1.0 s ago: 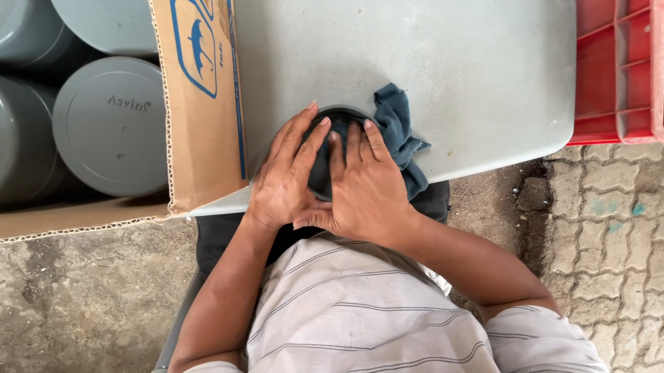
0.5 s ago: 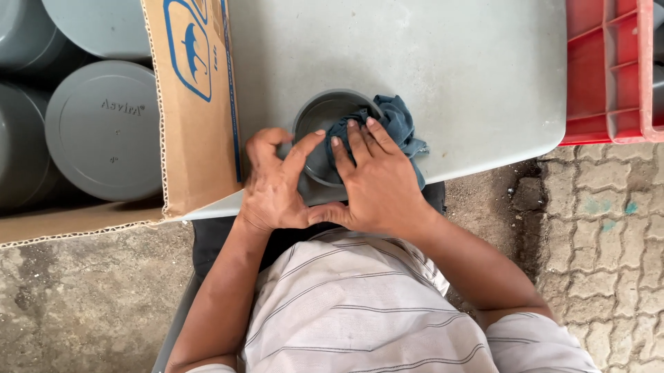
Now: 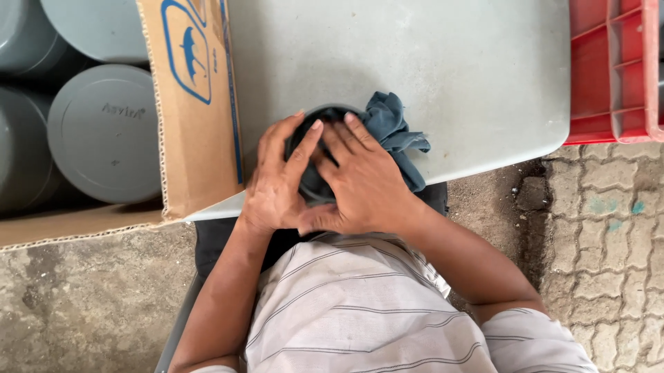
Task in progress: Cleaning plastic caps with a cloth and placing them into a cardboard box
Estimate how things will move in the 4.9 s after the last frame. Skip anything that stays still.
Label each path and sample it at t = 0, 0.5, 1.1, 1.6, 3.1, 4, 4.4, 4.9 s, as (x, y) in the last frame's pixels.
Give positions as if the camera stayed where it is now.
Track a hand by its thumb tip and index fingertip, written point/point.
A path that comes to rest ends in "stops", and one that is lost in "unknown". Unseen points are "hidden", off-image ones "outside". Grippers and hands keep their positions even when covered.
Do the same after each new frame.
grey round plastic cap: (334, 152) (333, 154) (330, 164) (330, 156) (322, 153) (327, 150) (337, 148) (319, 148)
left hand: (343, 214)/(316, 125) (350, 207)/(313, 120) (352, 219)/(327, 129) (346, 201)/(322, 127) (348, 207)/(318, 123) (346, 198)/(308, 119) (336, 211)/(313, 137) (335, 206)/(302, 125)
right hand: (294, 232)/(309, 146) (288, 226)/(327, 139) (309, 256)/(318, 168) (307, 250)/(320, 169) (301, 248)/(298, 171) (288, 229)/(323, 138) (287, 214)/(316, 132) (284, 215)/(304, 135)

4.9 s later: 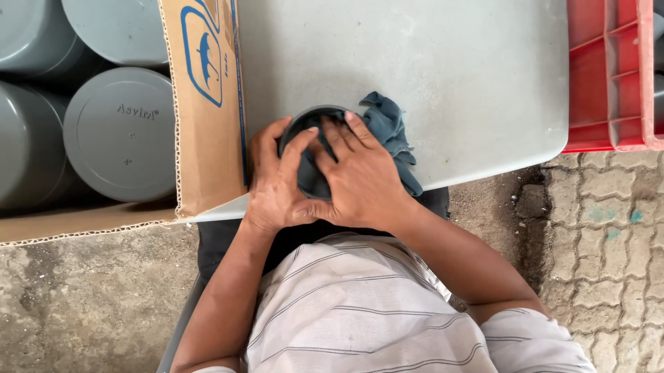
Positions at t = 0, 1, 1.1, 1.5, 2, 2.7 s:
left hand: (341, 209)/(311, 129) (352, 206)/(331, 132) (350, 208)/(329, 132) (353, 208)/(308, 119) (353, 201)/(312, 117) (327, 213)/(319, 130)
right hand: (291, 217)/(312, 139) (310, 250)/(311, 183) (305, 248)/(307, 179) (291, 236)/(333, 154) (307, 255)/(313, 169) (298, 220)/(314, 137)

